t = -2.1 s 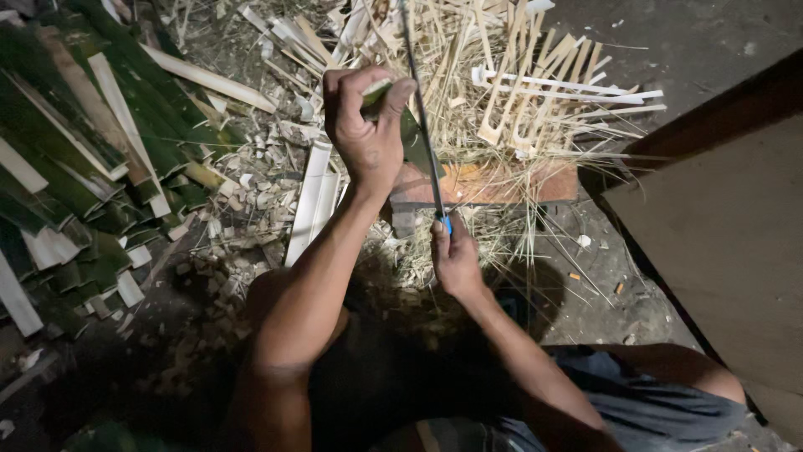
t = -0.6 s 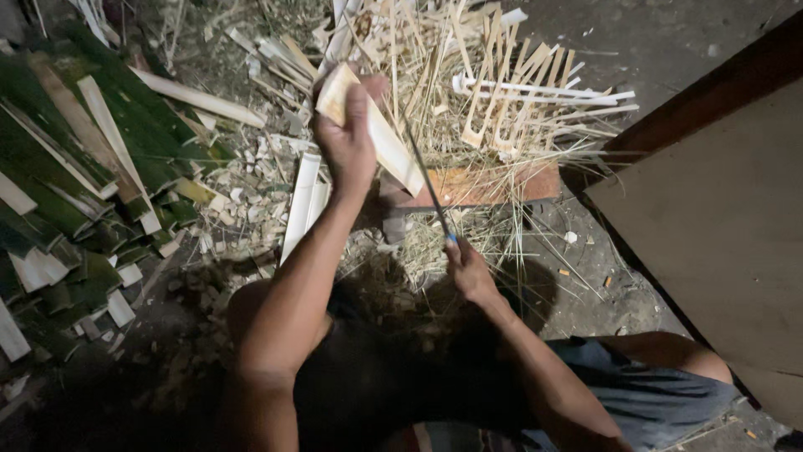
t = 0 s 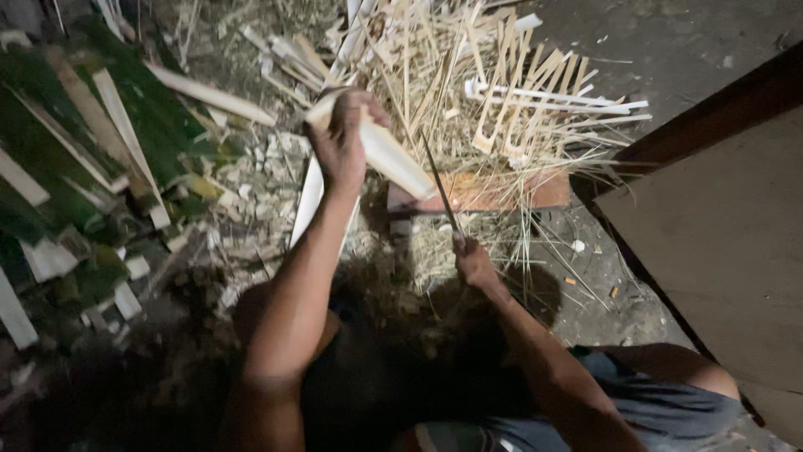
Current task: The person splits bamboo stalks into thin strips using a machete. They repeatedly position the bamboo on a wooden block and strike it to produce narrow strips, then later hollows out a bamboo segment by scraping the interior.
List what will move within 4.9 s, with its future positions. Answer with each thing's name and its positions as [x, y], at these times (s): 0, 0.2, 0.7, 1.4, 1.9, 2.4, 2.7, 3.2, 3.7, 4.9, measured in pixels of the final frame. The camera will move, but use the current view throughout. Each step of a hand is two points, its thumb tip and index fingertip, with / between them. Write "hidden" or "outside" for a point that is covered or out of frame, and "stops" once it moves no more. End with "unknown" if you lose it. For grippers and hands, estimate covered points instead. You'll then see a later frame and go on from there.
machete with blue handle: [440, 188] [420, 157] [435, 174] [424, 166] [446, 200] [415, 192] [363, 200] [279, 225] [264, 232] [384, 140]
green bamboo slat: [379, 147] [386, 144] [405, 130] [385, 110] [377, 97] [332, 104] [255, 140] [93, 163] hidden hidden
green bamboo slat: [307, 201] [307, 201] [307, 201] [307, 201] [307, 201] [307, 201] [307, 201] [307, 201] [307, 201] [286, 102]
left hand: [356, 92]/[370, 91] [368, 100]/[384, 98] [426, 127]/[394, 80] [404, 102]/[341, 86] [399, 133]/[394, 129] [372, 191]/[359, 169] [340, 235]/[310, 216] [136, 202]/[157, 202] [207, 253]/[199, 252] [330, 133]/[317, 115]
right hand: [456, 232]/[457, 244] [455, 252]/[451, 263] [457, 246]/[451, 254] [437, 237]/[434, 245] [452, 240]/[451, 257] [437, 236]/[435, 253] [395, 245]/[399, 259] [334, 265]/[343, 278] [320, 269]/[327, 271] [402, 226]/[406, 228]

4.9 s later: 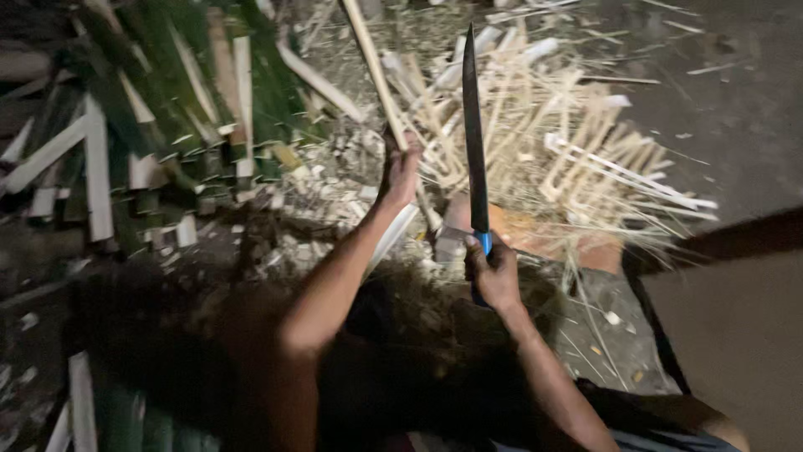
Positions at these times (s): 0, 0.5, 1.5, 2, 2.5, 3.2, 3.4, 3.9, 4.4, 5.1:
machete with blue handle: [476, 163] [606, 168] [598, 162] [587, 154] [605, 155] [497, 200] [487, 213] [483, 226] [496, 212] [488, 182]
green bamboo slat: [390, 113] [531, 169] [538, 205] [534, 193] [543, 196] [511, 214] [502, 229] [499, 153] [495, 140] [476, 144]
thin pale forked bamboo strip: hidden hidden hidden hidden hidden [591, 176] [586, 186] [548, 147] [558, 144] [633, 222]
left hand: [420, 147]/[411, 130] [555, 205]/[548, 146] [561, 234]/[564, 203] [558, 219]/[547, 167] [590, 57]/[595, 21] [511, 137]/[491, 147] [492, 155]/[480, 158] [546, 131]/[546, 116] [534, 110]/[534, 120] [494, 101]/[496, 115]
right hand: [471, 240]/[472, 244] [592, 254]/[608, 222] [621, 269]/[618, 253] [621, 262]/[634, 230] [642, 260]/[650, 234] [525, 258]/[536, 251] [517, 265]/[523, 253] [471, 245]/[490, 229] [496, 235]/[499, 229] [491, 238]/[492, 241]

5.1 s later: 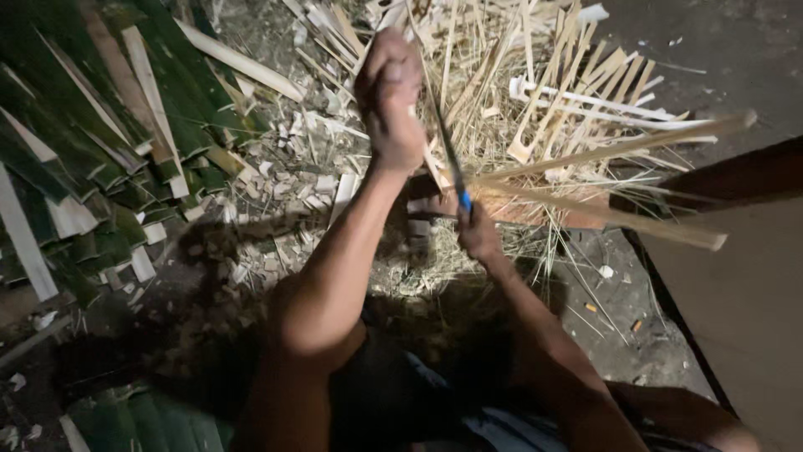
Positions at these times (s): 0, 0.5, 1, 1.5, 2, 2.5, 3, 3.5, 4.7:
machete with blue handle: [448, 144] [447, 181] [459, 192] [507, 205] [467, 154] [467, 200] [463, 190] [458, 154] [472, 210]
green bamboo slat: [412, 113] [424, 109] [435, 117] [428, 138] [437, 158] [436, 158] [411, 157] [432, 148] [412, 96]
thin pale forked bamboo strip: [602, 178] [582, 127] [618, 114] [667, 154] [583, 209] [583, 209] [583, 209] [583, 209] hidden
left hand: [395, 71]/[406, 86] [424, 58]/[435, 74] [455, 80]/[445, 64] [430, 69]/[422, 59] [469, 128]/[453, 110] [449, 104]/[440, 96] [394, 94]/[383, 75] [457, 124]/[444, 95] [438, 130]/[422, 114]
right hand: [460, 207]/[463, 209] [456, 218]/[469, 217] [469, 240]/[478, 236] [509, 252]/[515, 243] [491, 250]/[473, 261] [476, 242]/[472, 256] [453, 251]/[455, 237] [472, 253]/[462, 263] [466, 260]/[477, 264]

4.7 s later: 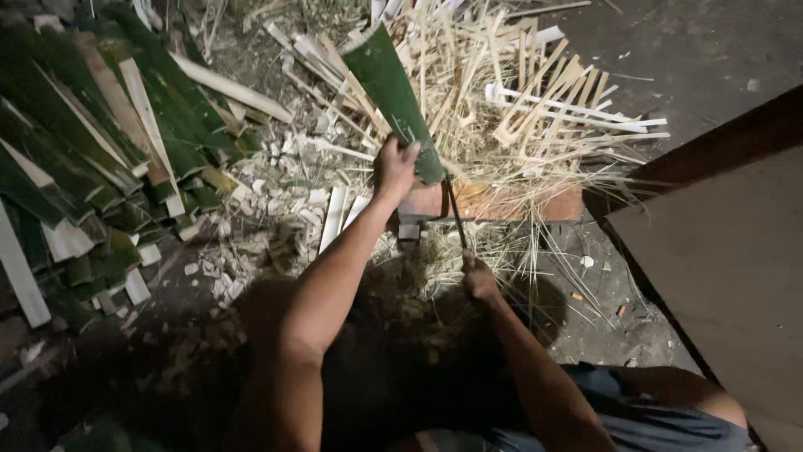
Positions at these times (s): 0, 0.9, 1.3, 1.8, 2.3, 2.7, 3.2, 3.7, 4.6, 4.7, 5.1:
machete with blue handle: [455, 211] [474, 189] [423, 162] [413, 161] [437, 178] [444, 190] [441, 201] [457, 209] [330, 220] [312, 222] [288, 231]
green bamboo slat: [393, 103] [422, 120] [402, 148] [386, 153] [405, 132] [404, 130] [392, 121] [387, 113] [201, 202] [145, 189] [62, 169]
left hand: [418, 132]/[403, 120] [429, 109]/[424, 115] [376, 93]/[390, 81] [359, 109]/[379, 113] [424, 124]/[389, 71] [420, 121]/[378, 82] [396, 97]/[343, 76] [417, 149]/[402, 137] [300, 241]/[273, 224] [272, 236]/[235, 223] [188, 236]/[172, 244]
right hand: [454, 258]/[464, 262] [487, 249]/[483, 257] [446, 246]/[440, 257] [453, 250]/[446, 260] [463, 243]/[457, 259] [454, 240]/[453, 259] [447, 238]/[443, 250] [459, 251]/[459, 260] [371, 263]/[377, 277] [359, 266]/[365, 278] [339, 269]/[347, 279]

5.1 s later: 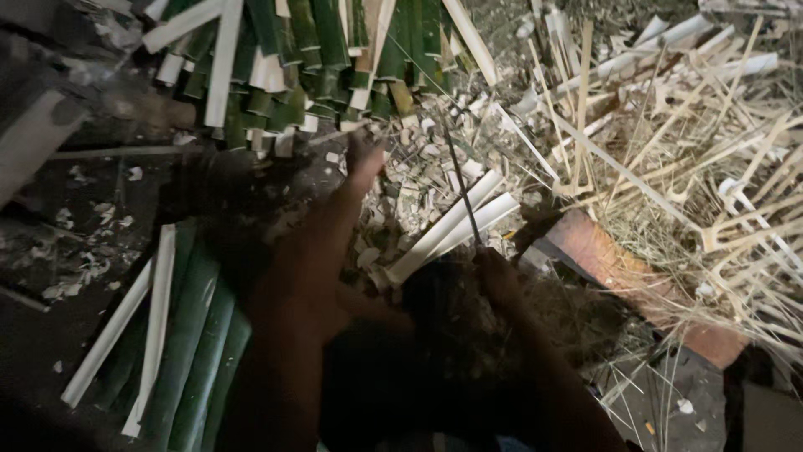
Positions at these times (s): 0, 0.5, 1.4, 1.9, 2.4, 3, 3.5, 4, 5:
machete with blue handle: [463, 191] [478, 199] [744, 216] outside outside outside [800, 244] [762, 235] [634, 273]
green bamboo slat: [442, 229] [445, 220] [728, 149] outside outside [797, 311] [784, 305] [801, 287] outside
left hand: [381, 139]/[364, 136] [434, 240]/[431, 227] [660, 208]/[659, 159] [748, 276]/[779, 262] [748, 282]/[771, 276] [727, 286]/[741, 273] [737, 229]/[787, 185] outside/[802, 181] outside
right hand: [482, 251]/[478, 264] [480, 260]/[486, 268] [679, 303]/[673, 304] [761, 367]/[798, 336] [755, 361]/[767, 344] [738, 380]/[768, 365] [756, 355]/[760, 347] [713, 324]/[727, 323] [622, 288]/[631, 280]

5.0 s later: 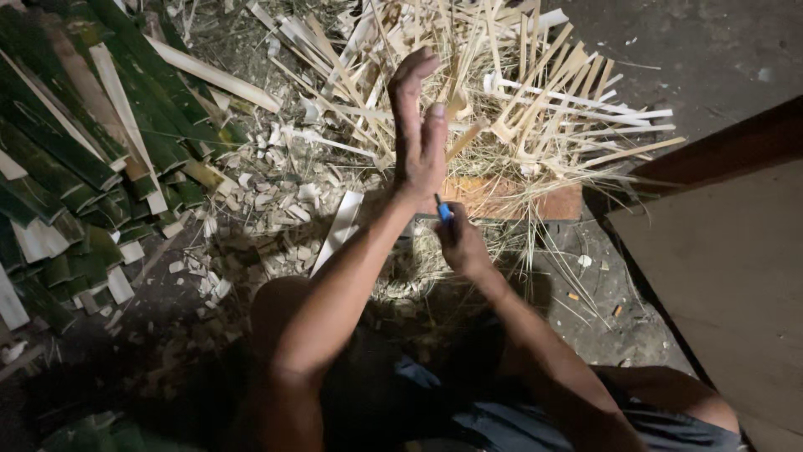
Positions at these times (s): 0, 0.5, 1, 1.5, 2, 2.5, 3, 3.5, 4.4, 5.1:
machete with blue handle: [439, 201] [423, 191] [427, 208] [461, 114] [468, 123] [433, 191] [451, 186] [422, 157] [434, 190] [413, 166]
green bamboo slat: [423, 138] [400, 144] [404, 147] [388, 147] [385, 146] [386, 139] [402, 151] [401, 166] [395, 161] [388, 160]
left hand: [440, 99]/[439, 59] [399, 105]/[419, 99] [399, 126]/[410, 120] [393, 132]/[403, 128] [390, 129]/[401, 126] [392, 104]/[380, 94] [409, 109]/[400, 102] [414, 140]/[403, 132] [382, 119]/[377, 113] [385, 124]/[372, 125]
right hand: [437, 219]/[443, 206] [423, 224]/[422, 218] [422, 224]/[431, 211] [439, 199]/[443, 194] [430, 203]/[438, 200] [453, 257]/[462, 246] [468, 259]/[473, 253] [444, 242]/[440, 251] [446, 245]/[451, 251] [426, 242]/[428, 247]

